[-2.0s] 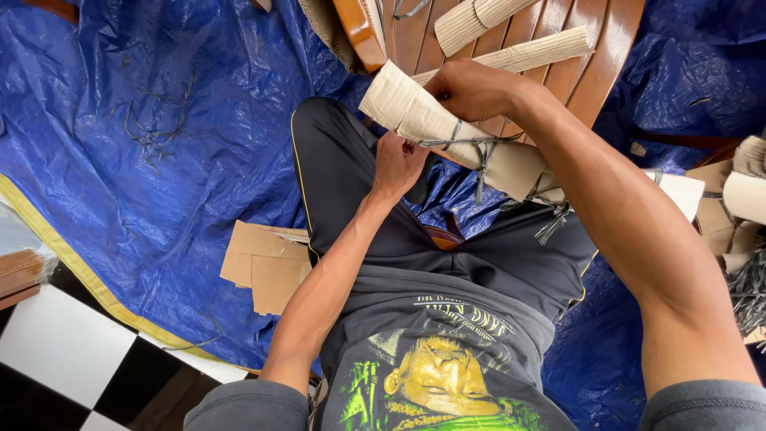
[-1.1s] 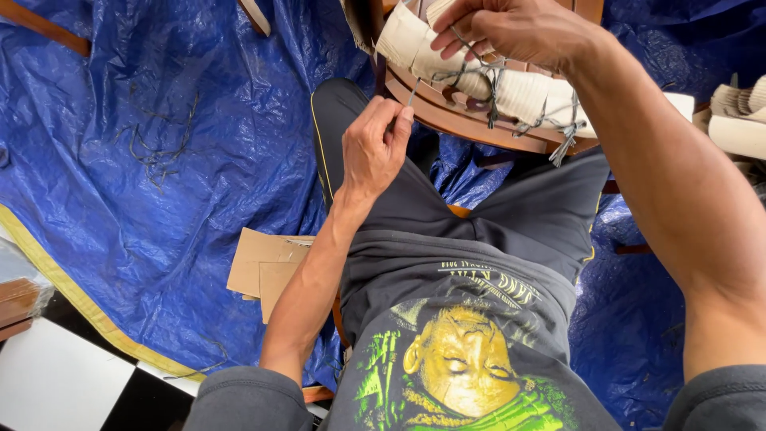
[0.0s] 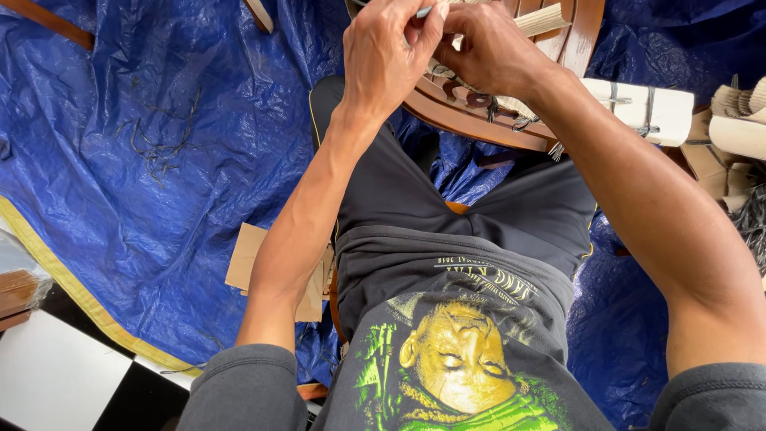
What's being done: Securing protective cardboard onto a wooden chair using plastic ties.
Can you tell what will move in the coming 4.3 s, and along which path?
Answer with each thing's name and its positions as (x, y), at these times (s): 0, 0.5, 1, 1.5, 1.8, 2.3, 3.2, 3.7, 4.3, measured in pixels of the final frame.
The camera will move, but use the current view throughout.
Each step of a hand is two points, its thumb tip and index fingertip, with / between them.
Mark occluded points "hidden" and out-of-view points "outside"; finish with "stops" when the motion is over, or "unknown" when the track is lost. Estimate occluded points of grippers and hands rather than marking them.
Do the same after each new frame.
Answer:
grey plastic tie: (427, 14) (419, 30) (416, 51) (423, 51) (434, 53) (424, 40) (415, 42) (418, 26) (426, 42)
left hand: (442, 8)/(432, 5) (415, 68)/(409, 43) (422, 61)/(412, 51) (410, 43)/(419, 63) (415, 35)/(422, 65) (380, 48)/(387, 47) (381, 53)/(389, 68) (406, 2)/(405, 1) (428, 50)/(424, 33)
right hand: (426, 47)/(424, 39) (427, 29)/(425, 46) (425, 47)/(422, 51) (449, 68)/(432, 34) (445, 66)/(447, 47) (469, 5)/(470, 14) (430, 17)/(433, 21) (428, 32)/(424, 36) (431, 24)/(434, 17)

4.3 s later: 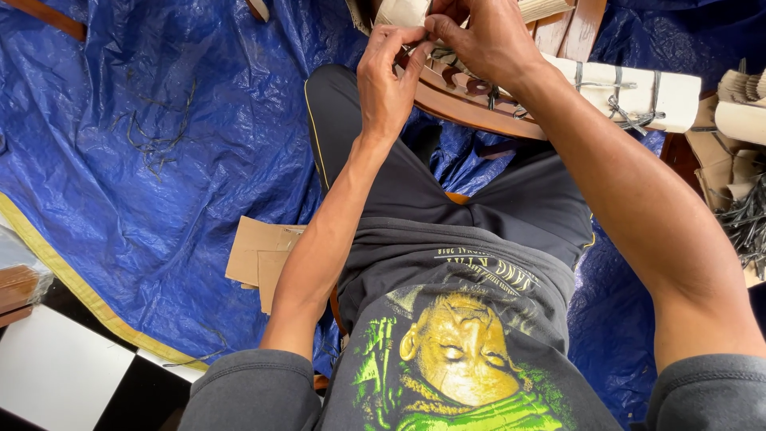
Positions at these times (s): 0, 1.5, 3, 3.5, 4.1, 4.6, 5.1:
grey plastic tie: (427, 38) (427, 31) (438, 52) stops
left hand: (430, 46)/(425, 28) (440, 45)/(429, 40) (375, 105)/(366, 92) (370, 107)/(366, 96) (360, 106)/(355, 97) (360, 105)/(355, 96) (356, 83)/(351, 78)
right hand: (432, 19)/(435, 12) (446, 26)/(452, 16) unknown

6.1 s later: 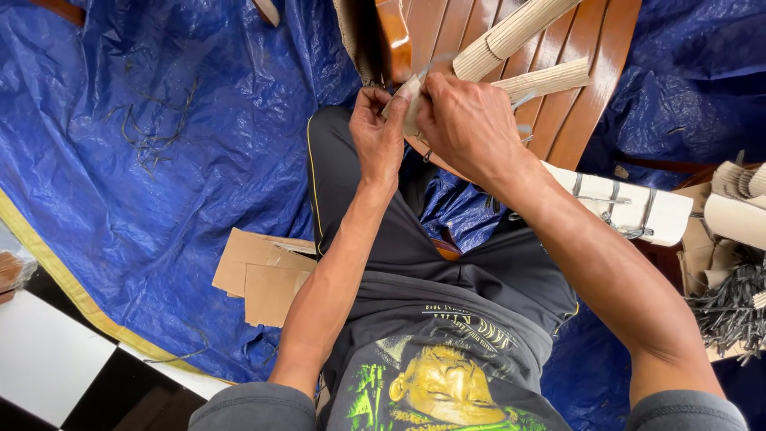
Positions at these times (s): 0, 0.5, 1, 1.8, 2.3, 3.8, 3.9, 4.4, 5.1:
grey plastic tie: (427, 68) (397, 102) (400, 124) (405, 97) (405, 110) (398, 107) (381, 106) (390, 105) (403, 117)
left hand: (402, 94)/(393, 102) (395, 109)/(401, 112) (396, 116)/(422, 111) (404, 111)/(404, 128) (401, 111)/(403, 128) (409, 106)/(392, 116) (407, 96)/(388, 106) (383, 107)/(394, 88) (396, 92)/(409, 110)
right hand: (423, 105)/(442, 102) (405, 120)/(436, 113) (398, 122)/(428, 114) (416, 75)/(432, 66) (424, 89)/(432, 79) (410, 106)/(405, 97) (410, 116)/(407, 107) (404, 112)/(402, 103) (418, 109)/(416, 99)

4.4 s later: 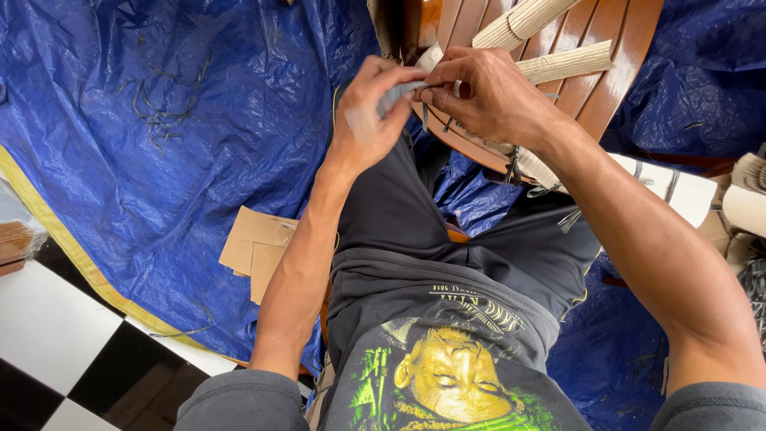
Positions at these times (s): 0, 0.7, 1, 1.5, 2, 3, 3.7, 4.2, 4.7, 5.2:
grey plastic tie: (413, 89) (424, 103) (438, 71) (433, 76) (422, 81) (431, 76) (427, 73) (415, 111) stops
left hand: (402, 92)/(415, 72) (415, 78)/(427, 97) (393, 85)/(406, 84) (383, 82)/(394, 92) (392, 94)/(404, 104) (430, 83)/(423, 76) (418, 73)/(422, 72) (362, 89)/(368, 82) (358, 164)/(332, 127) (363, 168)/(342, 130)
right hand: (424, 97)/(422, 89) (438, 96)/(438, 84) (461, 59)/(470, 59) (456, 76)/(455, 66) (436, 65)/(442, 67) (439, 90)/(443, 69) (432, 88)/(441, 78) (526, 115)/(569, 69) (711, 262)/(716, 246) (641, 205)/(623, 205)

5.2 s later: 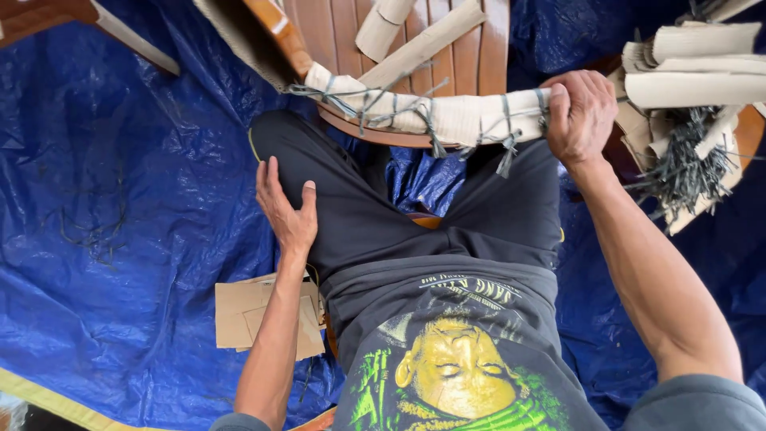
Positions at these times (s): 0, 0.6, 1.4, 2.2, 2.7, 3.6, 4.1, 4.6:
left hand: (310, 181)/(271, 156) (304, 180)/(277, 157) (294, 188)/(269, 171) (330, 180)/(278, 149) (323, 179)/(272, 153) (319, 177)/(270, 152) stops
right hand: (563, 86)/(550, 96) (556, 93)/(545, 95) (547, 90)/(547, 94) (540, 102)/(537, 103) (556, 92)/(547, 96) (584, 80)/(567, 90) (588, 78)/(569, 90) (580, 83)/(571, 91)

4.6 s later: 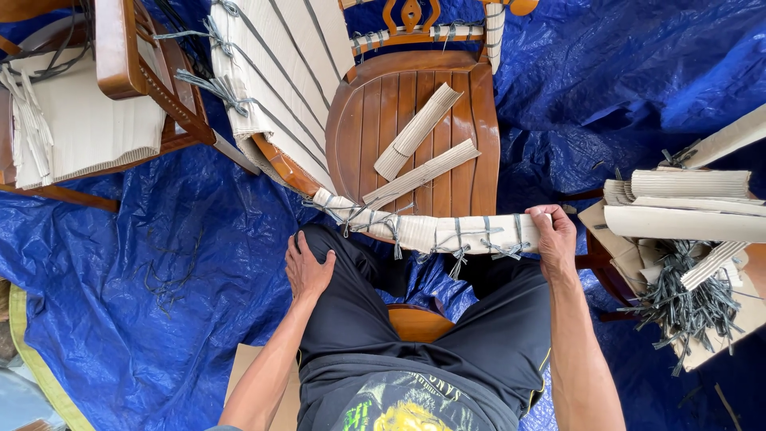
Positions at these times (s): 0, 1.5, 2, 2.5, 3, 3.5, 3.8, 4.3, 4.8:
left hand: (331, 254)/(298, 232) (331, 252)/(299, 231) (332, 251)/(301, 231) (332, 249)/(301, 229) (340, 243)/(312, 219) (366, 271)/(345, 260) (392, 283)/(386, 281) (488, 227)/(484, 201) (498, 231)/(499, 198)
right hand: (538, 208)/(533, 213) (530, 212)/(531, 217) (531, 211)/(530, 217) (533, 206)/(532, 213) (530, 201)/(529, 208) (516, 220)/(522, 223) (521, 204)/(526, 211) (515, 206)/(517, 197) (521, 201)/(512, 197)

